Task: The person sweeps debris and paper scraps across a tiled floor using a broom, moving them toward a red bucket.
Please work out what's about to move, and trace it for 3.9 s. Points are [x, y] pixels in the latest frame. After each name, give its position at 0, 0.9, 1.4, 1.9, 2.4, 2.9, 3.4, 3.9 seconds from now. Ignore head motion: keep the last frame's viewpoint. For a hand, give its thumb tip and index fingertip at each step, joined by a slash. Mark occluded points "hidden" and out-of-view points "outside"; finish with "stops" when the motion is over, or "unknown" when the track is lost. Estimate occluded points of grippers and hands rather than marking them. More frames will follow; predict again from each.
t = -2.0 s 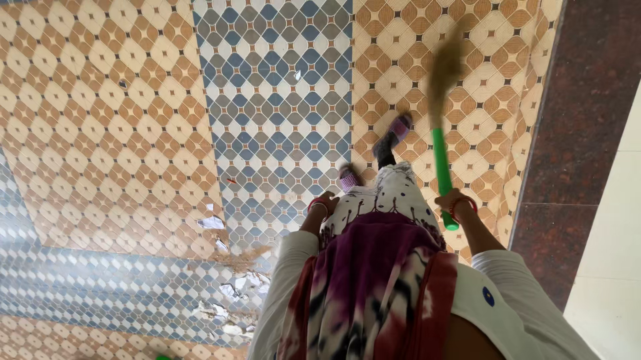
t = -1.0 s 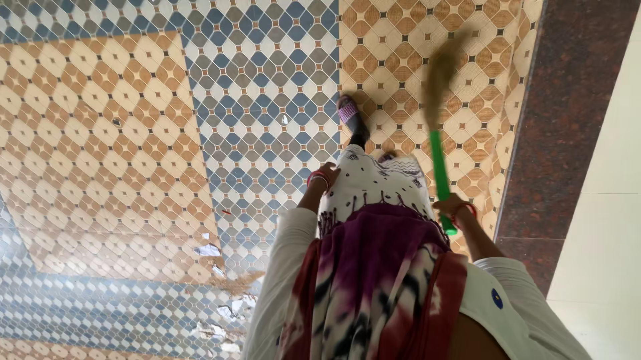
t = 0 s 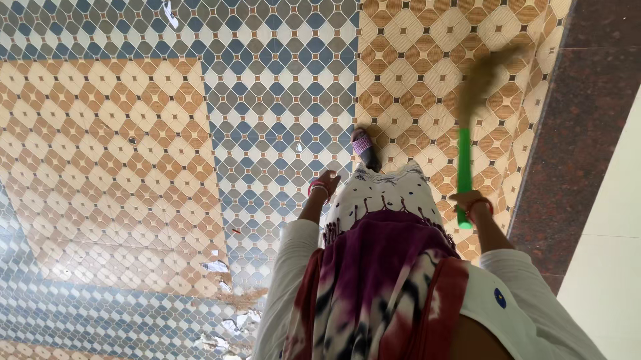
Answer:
grass broom with green handle: [465, 130] [517, 81] [400, 30] outside outside outside outside outside
left hand: [344, 174]/[338, 169] [374, 134]/[365, 128] [422, 61]/[414, 59] [404, 67]/[394, 65] [399, 15]/[388, 17] outside [372, 11]/[362, 16] outside
right hand: [445, 192]/[451, 197] [481, 143]/[483, 151] [485, 82]/[493, 72] [521, 72]/[522, 85] [475, 14]/[484, 6] outside outside outside

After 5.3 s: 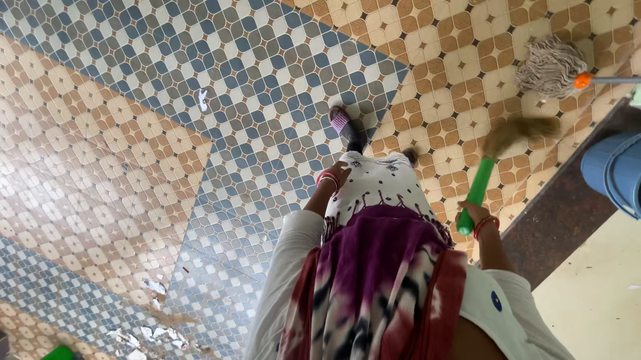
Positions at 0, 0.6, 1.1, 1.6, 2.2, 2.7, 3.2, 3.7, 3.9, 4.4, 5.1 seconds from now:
grass broom with green handle: [488, 160] [318, 71] [416, 44] [277, 26] outside outside outside outside outside outside outside
left hand: [353, 170]/[348, 163] [325, 138]/[321, 133] [312, 136]/[308, 135] [307, 87]/[303, 86] [298, 80]/[299, 90] [281, 43]/[279, 48] outside/[233, 4] outside/[203, 7] [196, 2]/[201, 13] outside/[188, 1] outside
right hand: [457, 197]/[460, 203] [384, 128]/[395, 120] [404, 95]/[410, 102] [358, 54]/[367, 49] [376, 7]/[382, 11] outside outside outside outside outside outside

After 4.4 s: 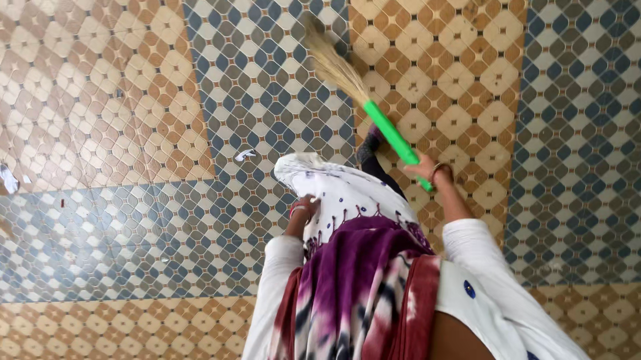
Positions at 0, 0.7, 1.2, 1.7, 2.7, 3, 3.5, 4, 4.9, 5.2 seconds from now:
grass broom with green handle: [369, 104] [449, 70] [452, 17] outside outside outside outside [335, 21] outside [300, 91]
left hand: [322, 198]/[315, 196] [347, 148]/[341, 145] [349, 102]/[346, 101] [352, 30]/[345, 34] [336, 38]/[327, 45] outside outside outside outside [328, 14]/[331, 32]
right hand: [406, 171]/[411, 168] [434, 140]/[441, 139] [457, 114]/[465, 111] [423, 65]/[429, 68] outside outside outside outside outside outside/[345, 9]

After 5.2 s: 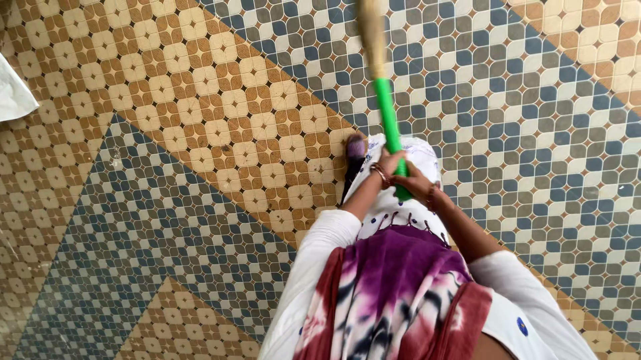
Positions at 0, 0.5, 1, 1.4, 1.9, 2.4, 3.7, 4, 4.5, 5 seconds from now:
grass broom with green handle: [381, 82] [400, 61] outside [370, 4] outside outside outside outside outside outside
left hand: [408, 149]/[398, 142] [415, 118]/[408, 114] [415, 67]/[407, 66] [423, 49]/[423, 65] outside outside outside outside outside outside
right hand: [394, 175]/[399, 162] [401, 138]/[401, 129] [401, 88]/[404, 87] [404, 58]/[402, 69] outside outside outside outside outside outside

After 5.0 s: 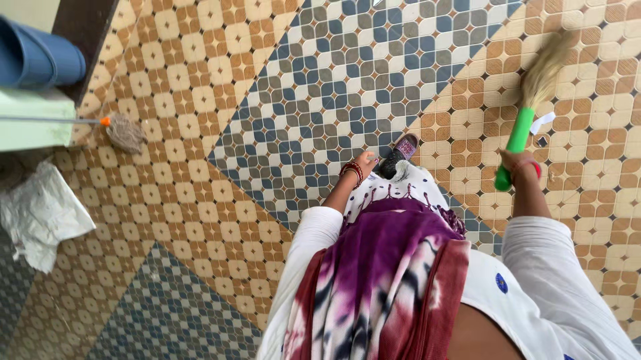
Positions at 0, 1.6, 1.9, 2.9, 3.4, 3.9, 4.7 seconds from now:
grass broom with green handle: [527, 110] [360, 34] [441, 23] outside outside outside outside
left hand: [379, 159]/[374, 153] [351, 75]/[347, 75] [356, 70]/[350, 71] outside outside outside outside
right hand: [493, 152]/[503, 159] [400, 60]/[402, 74] [456, 89]/[464, 88] [510, 23]/[517, 30] outside outside outside

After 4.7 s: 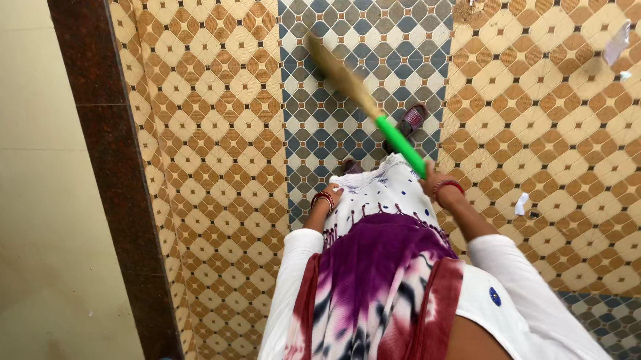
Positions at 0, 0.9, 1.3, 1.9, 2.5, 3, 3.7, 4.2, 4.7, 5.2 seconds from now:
grass broom with green handle: [381, 120] [535, 35] [399, 76] outside [379, 0] outside outside outside outside outside
left hand: [345, 189]/[340, 187] [395, 126]/[389, 123] [396, 108]/[389, 103] [361, 82]/[353, 81] [343, 33]/[338, 34] [329, 38]/[325, 41] outside outside outside outside
right hand: [420, 180]/[429, 168] [514, 124]/[531, 120] [446, 118]/[451, 109] [500, 43]/[517, 48] [415, 54]/[427, 49] outside outside outside outside outside

